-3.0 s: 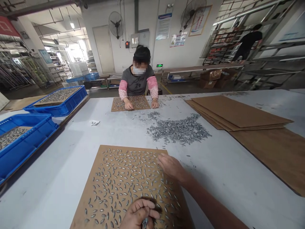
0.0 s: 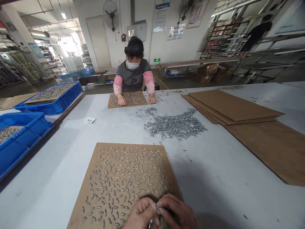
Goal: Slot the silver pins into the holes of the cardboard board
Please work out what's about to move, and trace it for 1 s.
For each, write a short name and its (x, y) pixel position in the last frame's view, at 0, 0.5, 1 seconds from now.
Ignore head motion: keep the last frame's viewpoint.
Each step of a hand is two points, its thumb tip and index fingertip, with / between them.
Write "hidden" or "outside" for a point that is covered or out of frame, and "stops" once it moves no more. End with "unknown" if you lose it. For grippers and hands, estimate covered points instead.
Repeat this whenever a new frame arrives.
handful of silver pins: (151, 223) (146, 218) (147, 215)
silver pin: (156, 207) (165, 162) (163, 162)
left hand: (154, 201)/(154, 213) (151, 197)/(154, 209) (151, 196)/(154, 208)
right hand: (160, 208)/(159, 214) (166, 162)/(164, 164) (164, 162)/(163, 164)

